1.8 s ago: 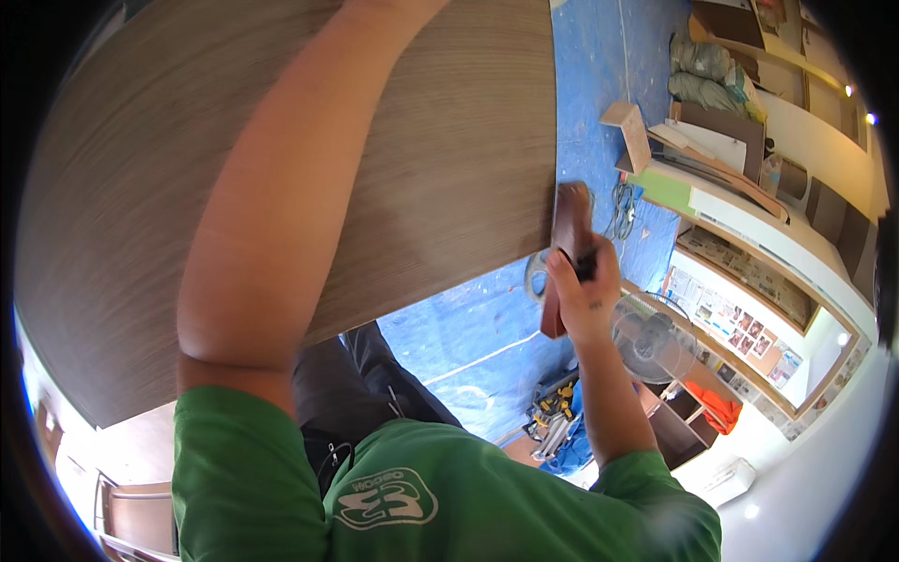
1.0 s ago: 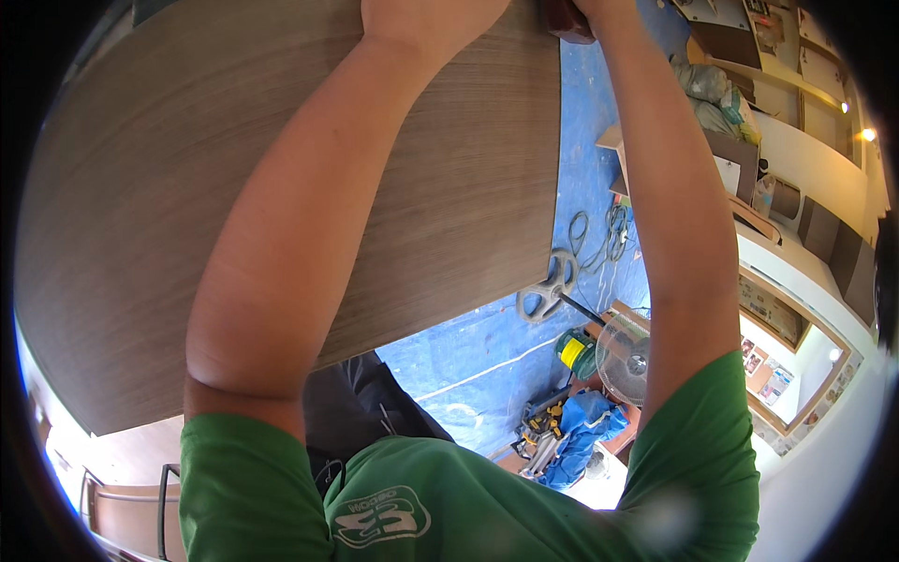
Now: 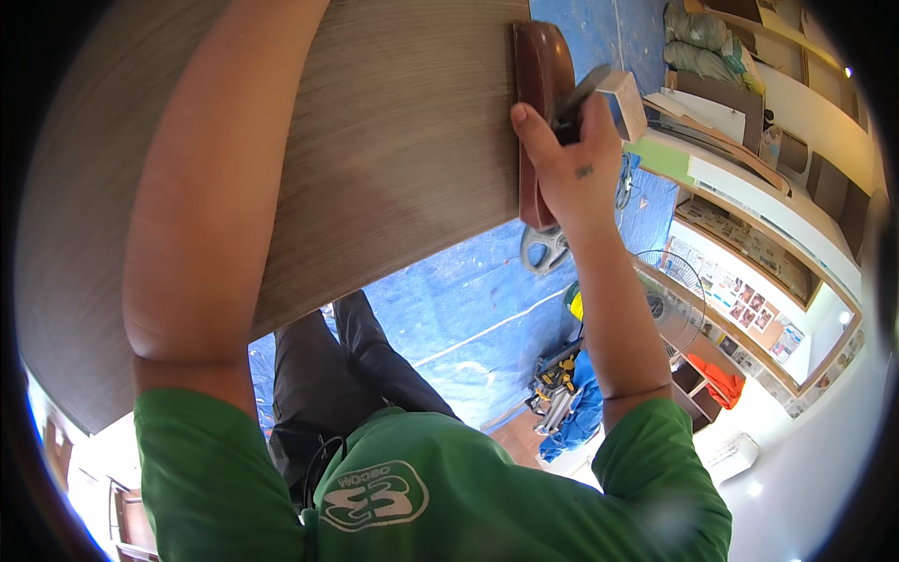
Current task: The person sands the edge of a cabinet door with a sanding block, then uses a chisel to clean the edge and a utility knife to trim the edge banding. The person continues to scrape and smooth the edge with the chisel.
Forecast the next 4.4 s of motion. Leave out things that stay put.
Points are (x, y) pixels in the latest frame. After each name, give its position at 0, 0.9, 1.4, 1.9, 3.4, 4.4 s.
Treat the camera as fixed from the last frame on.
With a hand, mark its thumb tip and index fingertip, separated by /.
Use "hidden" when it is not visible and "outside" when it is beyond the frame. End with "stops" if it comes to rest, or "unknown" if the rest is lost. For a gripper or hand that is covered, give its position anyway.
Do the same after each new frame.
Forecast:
reddish-brown wooden hand plane: (542, 119) (596, 101) (596, 103) (592, 62) outside outside
right hand: (514, 113)/(559, 121) (583, 75)/(595, 84) (606, 77)/(588, 77) (588, 29)/(585, 50) outside outside

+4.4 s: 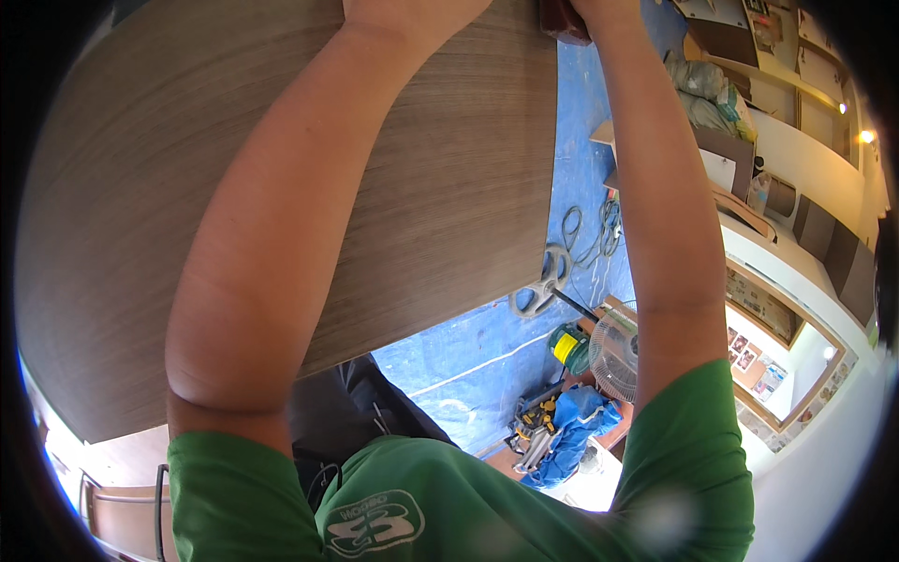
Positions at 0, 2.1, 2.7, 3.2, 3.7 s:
reddish-brown wooden hand plane: (562, 17) (561, 127) (553, 195) (559, 343) (495, 398)
right hand: outside (557, 55)/(581, 62) (528, 183)/(567, 192) (549, 341)/(560, 329) (489, 396)/(497, 390)

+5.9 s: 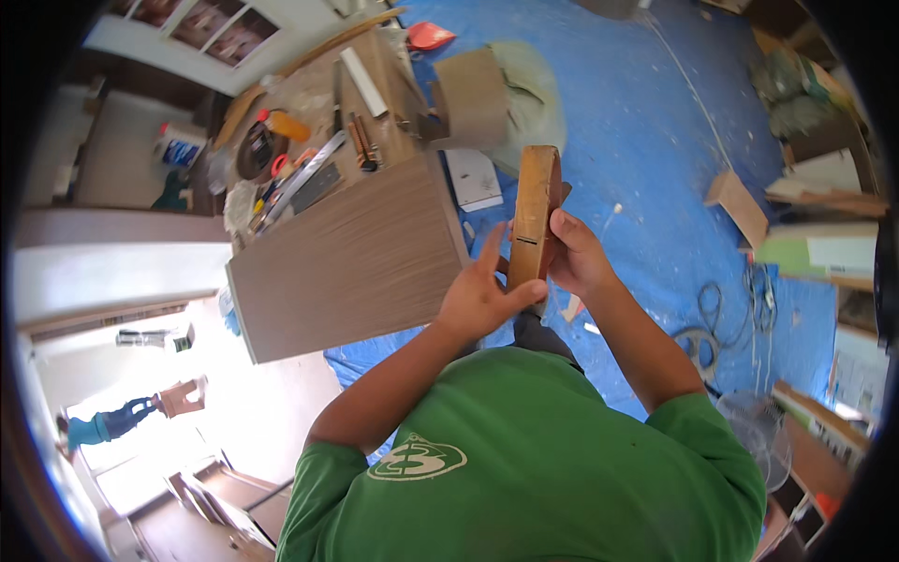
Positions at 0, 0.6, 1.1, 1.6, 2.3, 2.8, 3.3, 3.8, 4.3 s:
reddish-brown wooden hand plane: (534, 225) (432, 253) (309, 345) (330, 366) (359, 302) (411, 191) (432, 111) (331, 81) (332, 86)
left hand: (524, 280)/(489, 229) (466, 312)/(417, 246) (312, 368)/(356, 305) (347, 389)/(378, 356) (405, 344)/(363, 290) (426, 291)/(386, 285) (462, 406)/(458, 410) (539, 363)/(542, 370) (552, 334)/(557, 341)
right hand: (561, 213)/(518, 215) (459, 267)/(459, 262) (603, 257)/(611, 253) (629, 250)/(641, 250) (391, 339)/(386, 321) (428, 216)/(433, 211) (438, 126)/(448, 137) (322, 92)/(340, 102) (322, 99)/(336, 106)

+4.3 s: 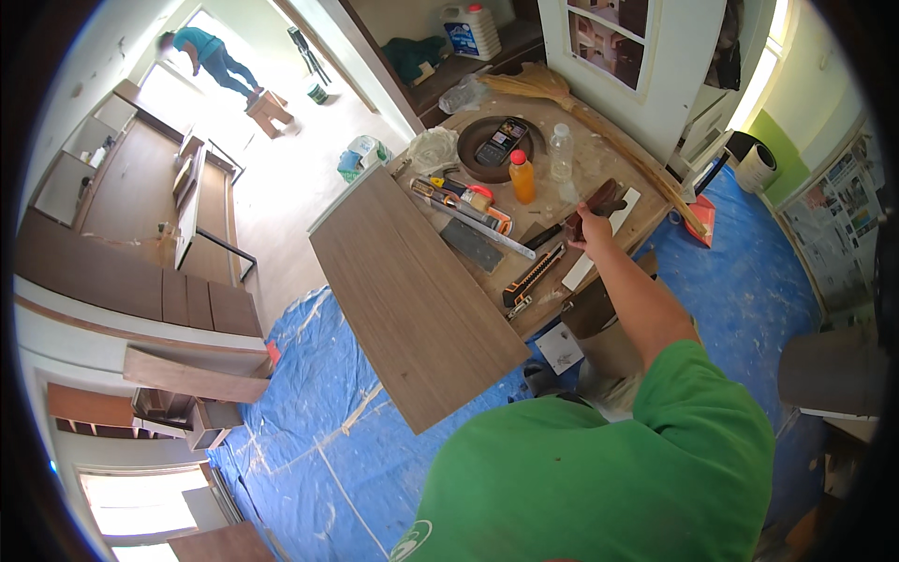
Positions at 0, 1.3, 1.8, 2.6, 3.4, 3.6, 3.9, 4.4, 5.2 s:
reddish-brown wooden hand plane: (594, 208) (585, 185) stops
long metal file with black handle: (553, 229) (553, 229) (565, 224) (574, 314) (539, 373) (536, 374) (552, 384) (612, 463) (573, 484)
left hand: (434, 480)/(432, 482) (435, 491)/(435, 492) (428, 477)/(420, 474) (431, 439)/(409, 416) (393, 520)/(384, 519) (403, 507)/(397, 503) (411, 455)/(414, 445) (444, 439)/(442, 418) (426, 414)/(419, 404)
right hand: (579, 200)/(578, 213) (573, 183)/(586, 203) (566, 213)/(574, 218) (599, 281)/(598, 277) (558, 340)/(557, 332) (554, 342)/(555, 332) (572, 343)/(572, 343) (627, 431)/(629, 438) (583, 461)/(587, 474)

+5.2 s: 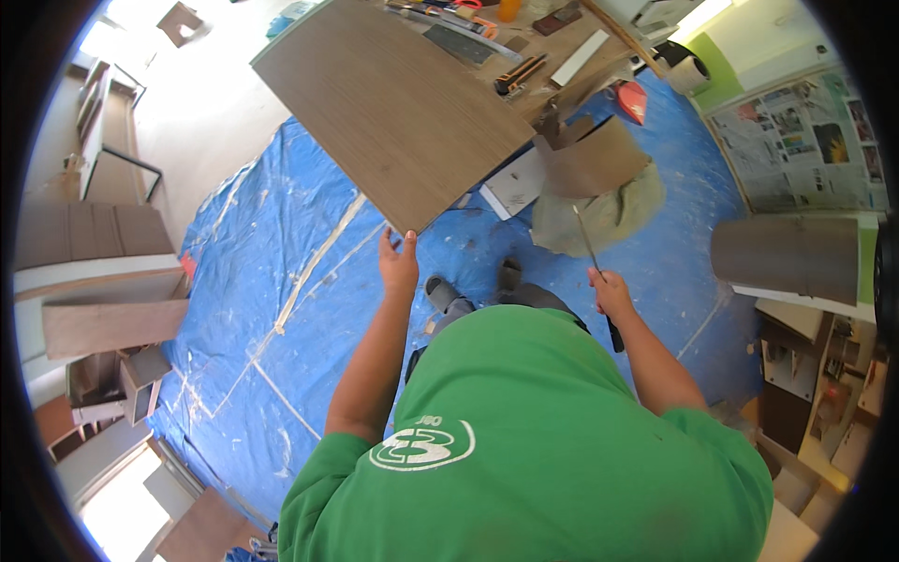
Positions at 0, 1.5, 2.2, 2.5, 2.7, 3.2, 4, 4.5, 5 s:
long metal file with black handle: (600, 278) (639, 271) (643, 277) stops
left hand: (408, 231)/(393, 228) (479, 224)/(455, 188) (445, 198)/(431, 192) (448, 196)/(432, 192) (443, 197)/(431, 191) (448, 197)/(432, 191) (459, 198)/(434, 197) (454, 203)/(430, 198) (458, 196)/(455, 193)
right hand: (589, 268)/(592, 287) (633, 263)/(641, 281) (637, 271)/(643, 288) stops

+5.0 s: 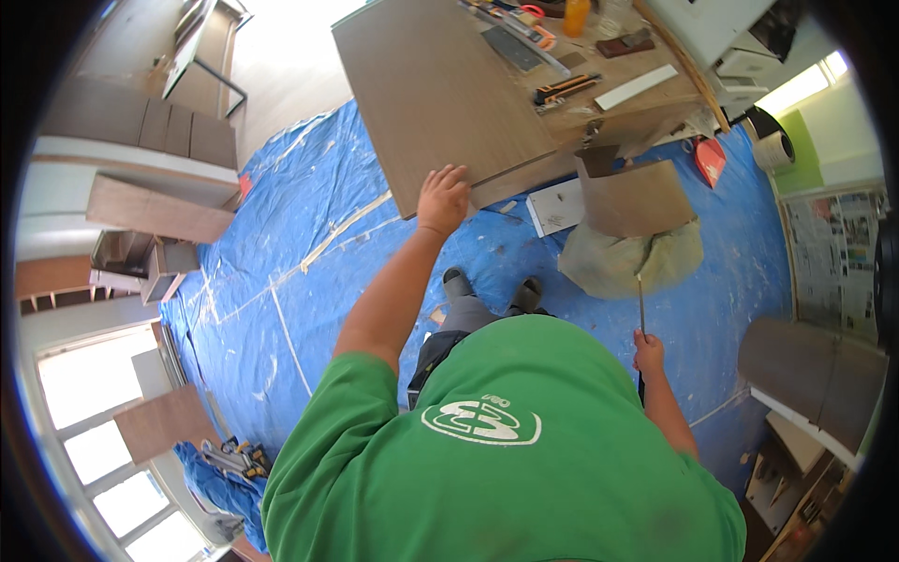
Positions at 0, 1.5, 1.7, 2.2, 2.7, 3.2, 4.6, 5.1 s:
long metal file with black handle: (642, 337) (556, 221) (569, 187) (558, 170) (556, 171) (560, 164) (559, 178) (578, 184)
left hand: (467, 191)/(466, 188) (459, 120)/(435, 101) stops
right hand: (636, 328)/(637, 348) (543, 229)/(557, 241) (551, 175)/(554, 195) (538, 157)/(546, 171) (535, 164)/(545, 171) (540, 163)/(547, 170) (562, 201)/(560, 173) (566, 176)/(573, 168)

